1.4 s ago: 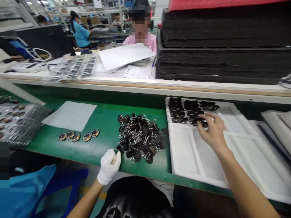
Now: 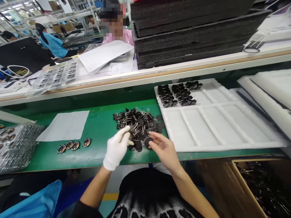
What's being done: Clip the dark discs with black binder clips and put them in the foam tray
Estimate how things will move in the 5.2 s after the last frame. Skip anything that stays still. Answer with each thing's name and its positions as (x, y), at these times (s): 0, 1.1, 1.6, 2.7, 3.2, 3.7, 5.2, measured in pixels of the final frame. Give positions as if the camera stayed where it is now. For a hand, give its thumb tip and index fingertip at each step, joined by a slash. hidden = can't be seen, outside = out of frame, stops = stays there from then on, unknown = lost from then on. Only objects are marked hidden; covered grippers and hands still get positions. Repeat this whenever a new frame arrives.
round metal-rimmed part with gold centre: (128, 134) (159, 149) (164, 151) (157, 144) hidden hidden hidden
dark disc: (148, 142) (161, 147) (164, 149) (157, 142) (161, 137) (159, 138) (158, 150)
left hand: (126, 134)/(128, 128) (155, 146)/(153, 139) (142, 128)/(139, 132) (150, 145)/(142, 149) (147, 148)/(138, 152) (147, 148)/(138, 152) (144, 147)/(140, 150)
right hand: (149, 142)/(148, 134) (161, 150)/(159, 147) (165, 150)/(164, 145) (159, 144)/(156, 141) (162, 137)/(159, 134) (158, 140)/(158, 135) (155, 151)/(152, 152)

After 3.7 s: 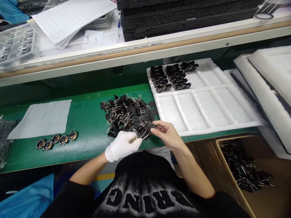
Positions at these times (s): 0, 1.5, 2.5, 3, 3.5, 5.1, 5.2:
dark disc: (151, 128) (150, 141) (153, 139) (152, 133) (160, 133) (191, 71) (190, 72)
black binder clip: (145, 132) hidden (160, 138) (158, 131) (165, 133) hidden hidden
black binder clip: hidden (141, 135) (146, 143) (146, 134) (153, 135) hidden hidden
left hand: (138, 138)/(129, 143) (135, 137)/(130, 141) (140, 148)/(128, 150) (143, 129)/(136, 142) (146, 137)/(145, 135) (135, 149)/(130, 159) (113, 141)/(113, 148)
right hand: (150, 129)/(150, 124) (146, 142)/(143, 143) (151, 147)/(152, 146) (151, 143)/(150, 124) (157, 136)/(155, 133) (189, 73)/(190, 66) (185, 79)/(186, 72)

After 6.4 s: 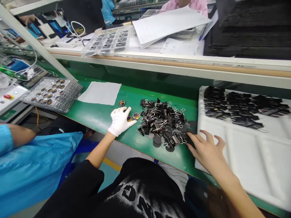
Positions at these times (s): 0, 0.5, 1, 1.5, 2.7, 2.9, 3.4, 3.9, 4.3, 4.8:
round metal-rimmed part with gold centre: (136, 116) (137, 115) (130, 117) stops
round metal-rimmed part with gold centre: (130, 119) (127, 118) (125, 117) (122, 116) stops
round metal-rimmed part with gold centre: hidden hidden (136, 103) (163, 133) (182, 146) (183, 145) (182, 149) hidden hidden hidden
dark disc: hidden (189, 136) (197, 130) (165, 132) (182, 144) (183, 143) (183, 148) (190, 140) (185, 141) (198, 145)
black binder clip: hidden hidden hidden hidden (177, 131) (183, 134) (178, 140) (181, 141) (177, 141) (194, 150)
left hand: (135, 120)/(130, 108) (136, 118)/(137, 112) (139, 105)/(133, 101) (164, 135)/(162, 129) (173, 123)/(169, 128) (173, 127)/(169, 137) (171, 144)/(160, 141) (173, 146)/(163, 151) (170, 146)/(162, 151) (170, 127)/(161, 128)
right hand: (191, 140)/(188, 134) (189, 139)/(187, 133) (200, 135)/(203, 129) (170, 134)/(170, 137) (185, 147)/(182, 142) (183, 146)/(181, 141) (183, 151)/(182, 146) (191, 140)/(188, 136) (184, 142)/(184, 138) (202, 142)/(194, 138)

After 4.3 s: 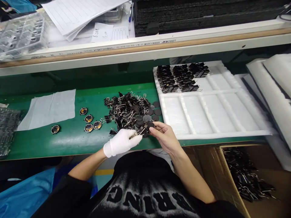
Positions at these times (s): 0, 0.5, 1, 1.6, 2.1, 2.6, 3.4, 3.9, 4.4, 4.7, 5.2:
dark disc: (150, 127) (159, 126) (147, 135) (148, 145) (154, 140) (155, 143) (154, 134) (178, 120) (217, 71) (206, 74) (204, 77)
black binder clip: (145, 130) (157, 132) hidden hidden hidden (161, 141) (162, 134) (184, 120) (222, 71) (212, 74) (209, 75)
black binder clip: hidden hidden (143, 127) (141, 141) (139, 140) (147, 146) (148, 135) (170, 120) (212, 72) (200, 75) (200, 78)
left hand: (141, 137)/(136, 145) (137, 119)/(131, 122) (137, 124)/(136, 132) (136, 146)/(126, 146) (135, 144)/(130, 149) (144, 151)/(133, 154) (150, 137)/(142, 141) (151, 136)/(152, 124) (144, 141)/(148, 136) (144, 139)/(148, 134) (144, 146)/(149, 141)
right hand: (149, 129)/(149, 124) (160, 123)/(155, 121) (145, 136)/(144, 131) (144, 150)/(141, 145) (151, 140)/(148, 136) (152, 149)/(146, 141) (156, 146)/(160, 120) (177, 122)/(174, 117) (208, 74)/(209, 70) (200, 76)/(201, 73) (225, 68)/(222, 63)

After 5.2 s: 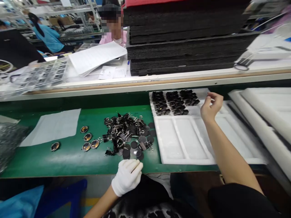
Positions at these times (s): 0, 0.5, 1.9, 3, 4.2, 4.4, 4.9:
round metal-rimmed part with gold centre: (95, 144) (95, 145) (130, 145) (137, 150) (143, 144) hidden hidden
dark disc: hidden hidden (152, 138) (137, 148) (142, 142) (137, 145) (139, 149)
black binder clip: hidden hidden hidden hidden (128, 136) (136, 138) (136, 145)
left hand: (139, 169)/(143, 164) (98, 146)/(90, 138) (127, 142)/(131, 135) (139, 152)/(140, 138) (122, 132)/(123, 137) (127, 141)/(126, 149) (132, 151)/(123, 155)
right hand: (208, 98)/(206, 93) (158, 140)/(152, 135) (150, 140)/(153, 135) (144, 156)/(140, 148) (143, 144)/(142, 140) (137, 146)/(136, 139) (138, 150)/(136, 148)

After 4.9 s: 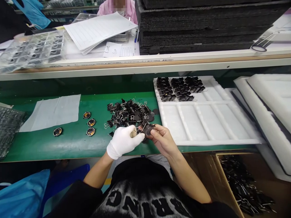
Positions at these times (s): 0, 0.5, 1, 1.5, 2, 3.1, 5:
dark disc: (149, 130) (154, 125) (152, 130) (152, 132) (155, 127) (149, 134) (171, 124)
black binder clip: (144, 127) (147, 127) (147, 134) (147, 138) (159, 130) hidden (177, 125)
black binder clip: hidden hidden hidden hidden hidden (144, 117) (165, 120)
left hand: (141, 133)/(131, 137) (137, 136)/(129, 142) (139, 141)/(133, 149) (140, 145)/(132, 151) (136, 117)/(129, 120) (145, 103)/(143, 120) (136, 142)/(144, 137)
right hand: (150, 130)/(146, 129) (155, 124)/(153, 123) (152, 131)/(151, 129) (150, 135)/(149, 133) (160, 120)/(155, 123) (145, 135)/(144, 129) (168, 125)/(167, 121)

